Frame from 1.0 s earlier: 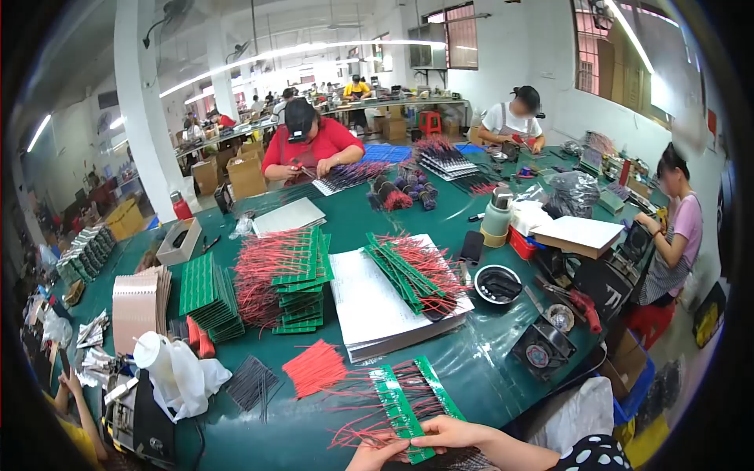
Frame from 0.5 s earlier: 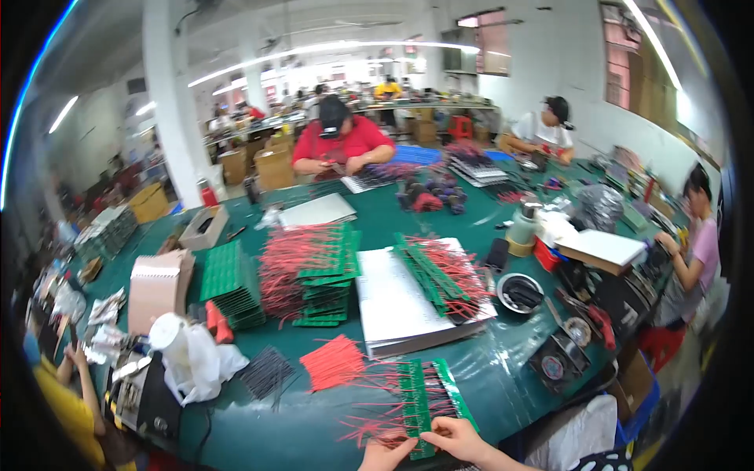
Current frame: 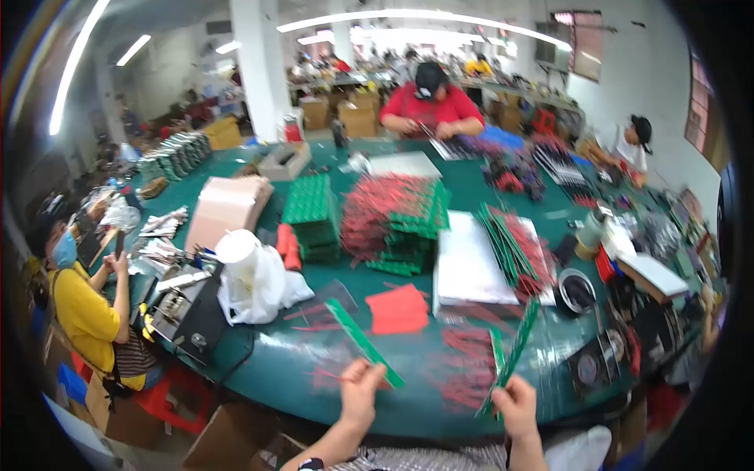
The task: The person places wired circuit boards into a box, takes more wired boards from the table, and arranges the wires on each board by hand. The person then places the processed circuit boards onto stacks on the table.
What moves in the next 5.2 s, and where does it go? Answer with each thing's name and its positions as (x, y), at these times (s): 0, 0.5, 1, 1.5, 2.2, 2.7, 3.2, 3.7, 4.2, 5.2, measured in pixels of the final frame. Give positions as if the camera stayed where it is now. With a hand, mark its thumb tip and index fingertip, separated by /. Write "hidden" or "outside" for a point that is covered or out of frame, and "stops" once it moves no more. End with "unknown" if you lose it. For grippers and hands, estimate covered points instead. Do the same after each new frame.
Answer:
stack of green circuit board strips with red wires: (490, 365) (490, 365) (489, 365) (488, 366) (492, 362) (521, 349) (498, 388) (495, 406) (488, 351) (509, 247)
green circuit board strip with red wires: (360, 344) (362, 359) (499, 364) hidden hidden hidden hidden hidden hidden hidden
green circuit board strip with red wires: (515, 351) (519, 352) (504, 364) hidden hidden hidden hidden hidden hidden hidden
left hand: (385, 368)/(385, 371) (390, 386)/(389, 388) (506, 388)/(501, 392) (500, 391)/(491, 397) (500, 398)/(488, 403) (477, 393)/(482, 391) (467, 402)/(473, 365) (481, 404)/(477, 404) (476, 372)/(484, 374) (494, 246)/(483, 255)
right hand: (495, 390)/(497, 396) (524, 375)/(524, 384) (507, 381)/(508, 388) (499, 373)/(511, 375) (491, 378)/(493, 371) (510, 364)/(515, 355) (512, 404)/(509, 386) (502, 400)/(496, 375) (532, 383)/(511, 368) (547, 255)/(542, 247)

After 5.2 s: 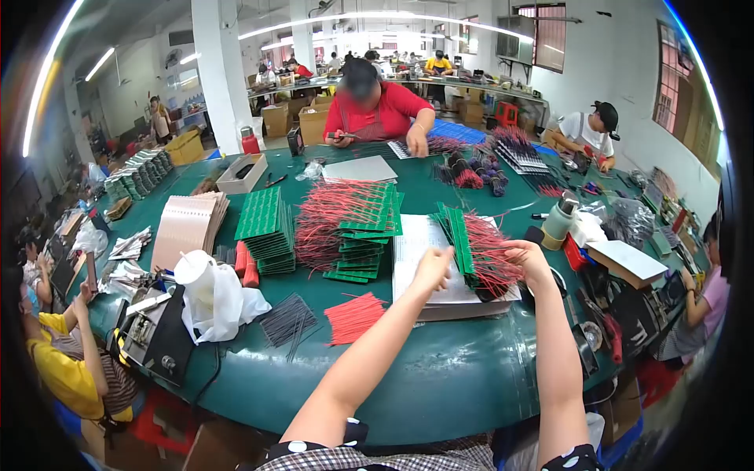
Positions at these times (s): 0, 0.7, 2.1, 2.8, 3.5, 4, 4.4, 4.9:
bundle of loose red wires: (355, 318) (355, 318) (345, 320) (345, 338) (363, 343) stops
left hand: (449, 248)/(439, 258) (362, 240)/(358, 247) (309, 340)/(288, 296) (292, 344)/(291, 320) (298, 353)/(293, 322) (303, 340)/(292, 317) (304, 339)/(296, 323) (310, 342)/(298, 320)
right hand: (507, 253)/(502, 245) (526, 240)/(523, 232) (344, 345)/(335, 299) (350, 349)/(344, 326) (394, 215)/(417, 202) (371, 219)/(395, 203) (368, 218)/(390, 206) (368, 215)/(386, 203)

